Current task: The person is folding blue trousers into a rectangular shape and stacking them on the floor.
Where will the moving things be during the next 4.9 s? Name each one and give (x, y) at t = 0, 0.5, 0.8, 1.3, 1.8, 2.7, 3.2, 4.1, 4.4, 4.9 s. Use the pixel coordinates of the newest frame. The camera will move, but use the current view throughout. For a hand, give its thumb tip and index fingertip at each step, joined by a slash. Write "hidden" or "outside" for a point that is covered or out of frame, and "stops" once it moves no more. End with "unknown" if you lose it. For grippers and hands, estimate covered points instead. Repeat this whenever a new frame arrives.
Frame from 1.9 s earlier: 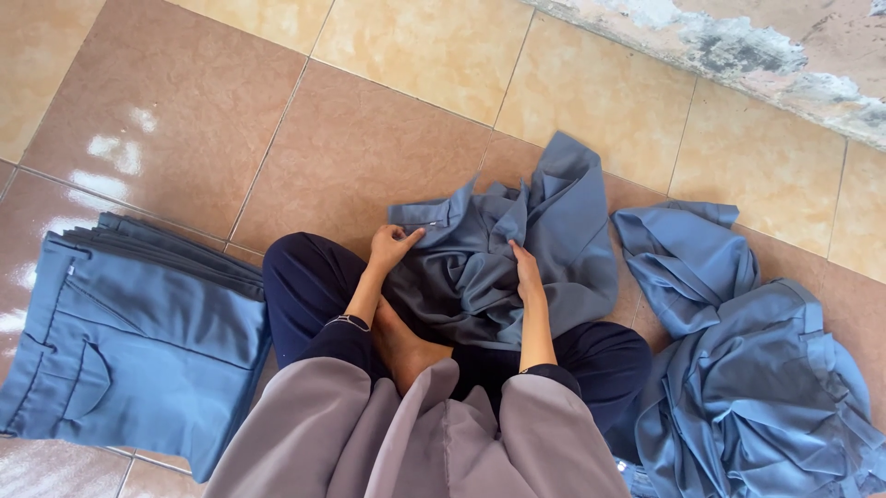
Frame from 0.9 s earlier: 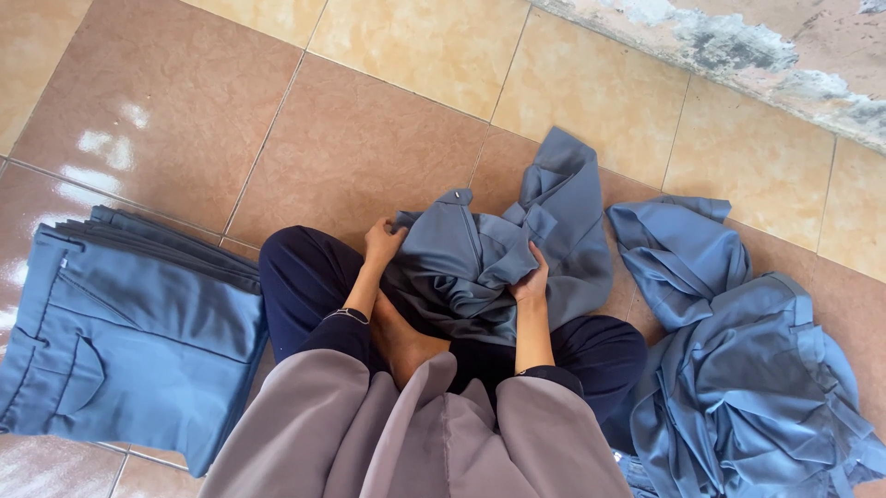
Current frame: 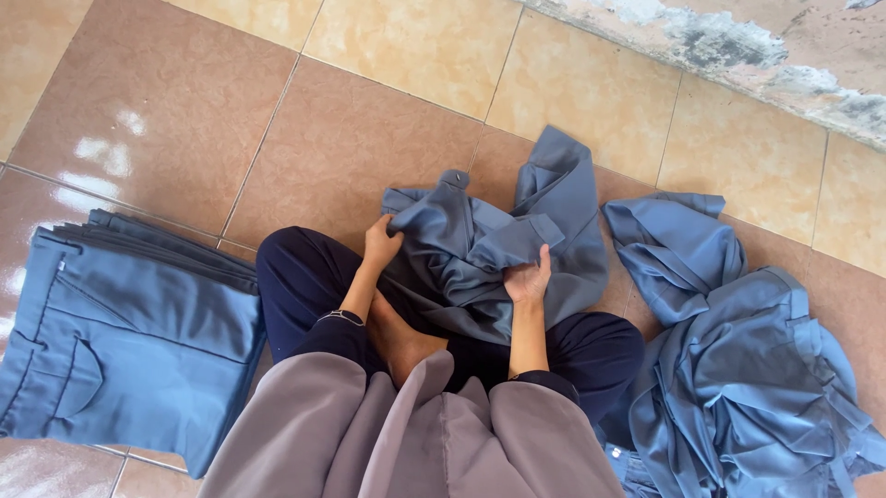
blue trousers: (496, 255) (492, 253) (495, 255) (493, 254) (492, 255) (490, 249) (498, 233) (505, 245) (468, 234) (440, 223)
left hand: (405, 234)/(397, 219) (389, 215)/(388, 209) (416, 245)/(410, 238) (369, 212)/(368, 211) (414, 221)/(386, 232) (381, 186)/(378, 184) (424, 177)/(418, 183) (427, 169)/(415, 180) (392, 133)/(368, 145) (272, 101)/(273, 102)
right hand: (546, 244)/(524, 234) (549, 244)/(525, 239) (547, 244)/(523, 238) (546, 245)/(523, 240) (549, 245)/(522, 235) (529, 223)/(541, 223) (529, 191)/(539, 194) (454, 218)/(464, 201) (475, 241)/(501, 206) (527, 277)/(528, 288)

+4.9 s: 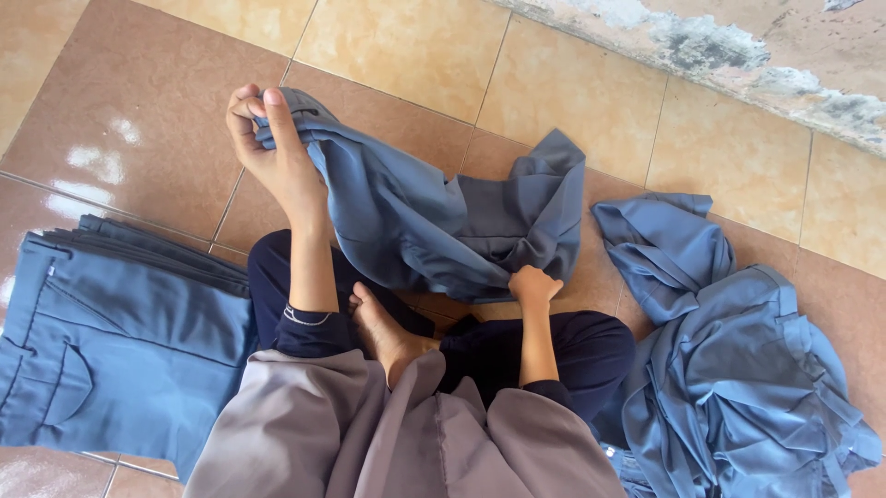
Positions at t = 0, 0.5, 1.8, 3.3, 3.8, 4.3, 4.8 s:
blue trousers: (436, 221) (436, 217) (434, 225) (468, 191) (471, 192) (472, 195) (441, 185)
left hand: (273, 97)/(273, 99) (305, 99)/(298, 117) (313, 124)/(303, 126) (388, 187)/(378, 170) (449, 253)/(452, 227) (411, 236)/(412, 227) (411, 174)/(421, 174)
right hand: (521, 277)/(523, 288) (425, 280)/(431, 251) (497, 239)/(508, 238) (500, 249)/(499, 241) (505, 246)/(506, 237) (499, 243)/(507, 237) (508, 261)/(515, 248)

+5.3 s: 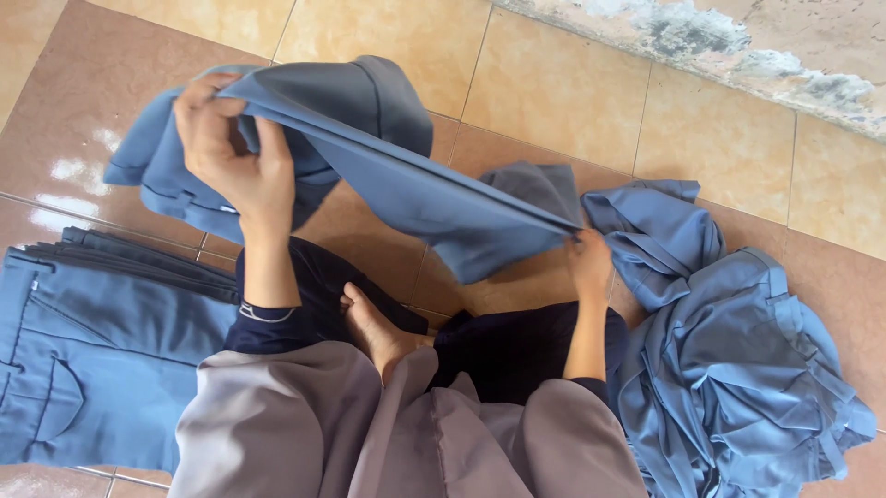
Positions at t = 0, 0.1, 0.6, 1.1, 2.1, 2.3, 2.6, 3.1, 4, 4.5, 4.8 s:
blue trousers: (381, 166) (381, 160) (409, 192) (442, 114) (415, 159) (417, 159) (379, 159) (348, 162) stops
left hand: (263, 98)/(255, 107) (229, 96)/(221, 118) (239, 106)/(236, 89) (274, 19)/outside (374, 226)/(374, 201) (357, 214)/(352, 197) (294, 207)/(280, 187) (366, 233)/(343, 185) (386, 236)/(361, 189) (383, 237)/(360, 191) (386, 242)/(374, 199)
right hand: (568, 242)/(575, 235) (604, 236)/(611, 231) (618, 264)/(626, 264) (733, 219)/(741, 205) (536, 264)/(552, 247) (538, 265)/(559, 249) (529, 268)/(557, 250) (536, 260)/(557, 246) (576, 268)/(580, 275) (565, 261)/(581, 263) (562, 260)/(575, 262)

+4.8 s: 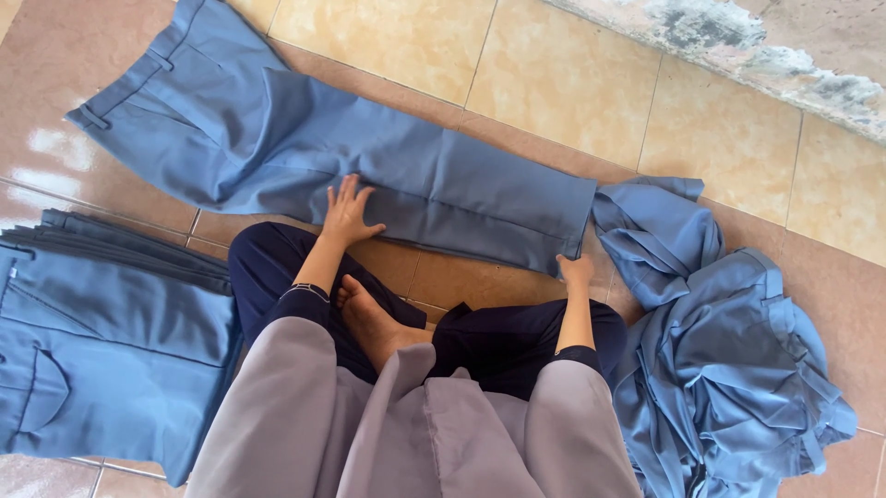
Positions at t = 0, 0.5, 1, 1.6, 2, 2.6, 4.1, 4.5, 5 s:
blue trousers: (342, 149) (344, 151) (350, 155) (368, 153) (350, 146) (347, 149) (325, 146) (347, 146) (477, 190)
left hand: (382, 233)/(371, 188) (391, 241)/(387, 233) (395, 234)/(386, 220) (388, 230)/(378, 192) (393, 218)/(387, 197) (463, 235)/(460, 231) (349, 201)/(326, 183) (374, 210)/(355, 187) (365, 201)/(338, 175)
right hand: (561, 256)/(574, 258) (589, 253)/(589, 255) (619, 243)/(615, 249) (571, 229)/(575, 227) (466, 257)/(470, 232) (465, 250)/(459, 245) (486, 236)/(481, 224) (543, 226)/(522, 214) (640, 252)/(646, 245)

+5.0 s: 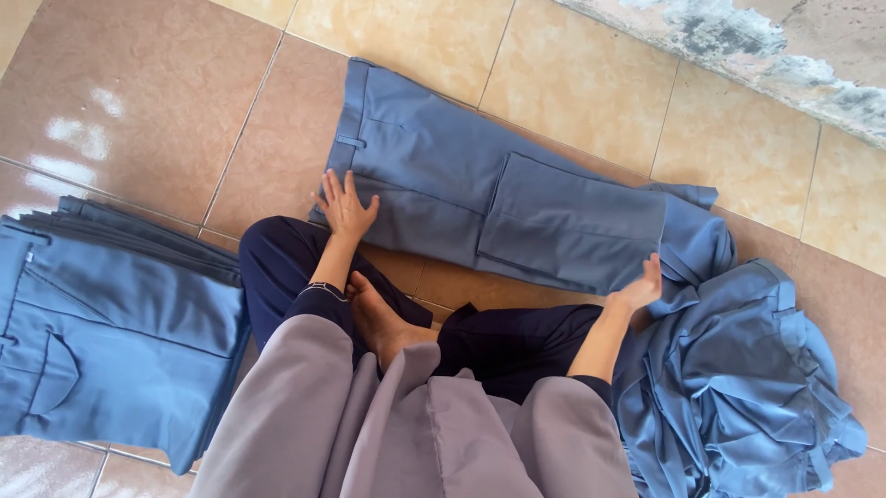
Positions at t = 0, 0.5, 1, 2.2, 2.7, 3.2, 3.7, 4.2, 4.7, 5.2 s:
blue trousers: (487, 191) (463, 182) (459, 181) (443, 176) (430, 168) (413, 164) (414, 159) (460, 188) (452, 192) (466, 190)
left hand: (375, 199)/(349, 172) (347, 191)/(325, 183) (338, 185)/(311, 177) (489, 231)/(485, 221) (401, 185)/(399, 178) (319, 178)/(301, 159) (448, 271)/(444, 213) (398, 221)/(424, 203) (420, 239)/(394, 246) (418, 217)/(404, 205)
right hand: (650, 258)/(657, 250) (547, 251)/(555, 216) (524, 261)/(542, 232) (489, 247)/(487, 238) (488, 251)/(514, 226) (467, 269)/(473, 228) (471, 248)/(471, 239) (425, 274)/(437, 272) (508, 256)/(530, 239) (492, 264)/(504, 259)

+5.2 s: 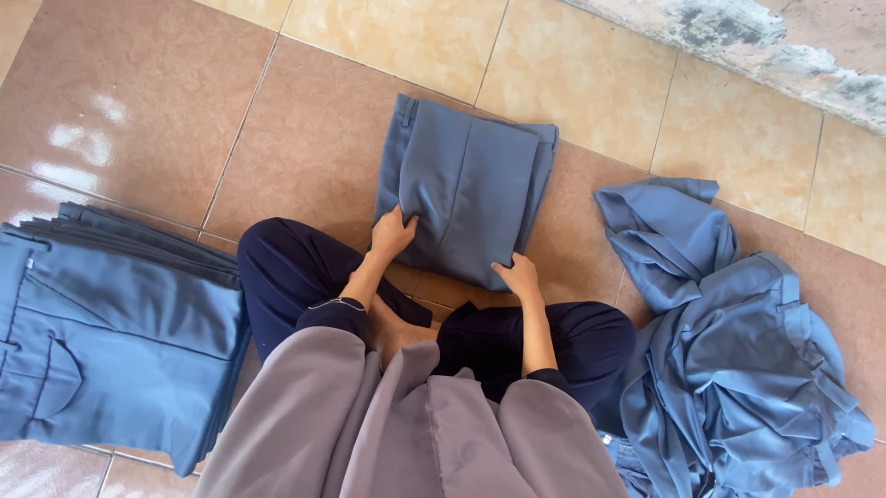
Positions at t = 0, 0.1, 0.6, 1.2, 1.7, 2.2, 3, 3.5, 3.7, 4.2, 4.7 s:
blue trousers: (465, 191) (466, 191) (464, 187) (464, 184) (462, 184) (463, 185) (462, 186) (463, 186) (463, 187) (461, 189) (511, 196)
left hand: (417, 219)/(403, 208) (414, 219)/(400, 211) (423, 200)/(411, 193) (405, 213)/(393, 213) (405, 226)/(387, 212) (408, 235)/(383, 228) (393, 218)/(384, 216) (402, 227)/(384, 231) (403, 230)/(384, 230) (442, 269)/(435, 206) (476, 288)/(494, 229)
right hand: (492, 266)/(504, 260) (496, 257)/(509, 249) (500, 245)/(504, 239) (495, 243)/(511, 235) (499, 239)/(512, 238) (485, 254)/(505, 261) (488, 257)/(506, 251) (482, 267)/(503, 249) (482, 267)/(505, 252) (502, 247)/(522, 240) (536, 225)/(555, 196)

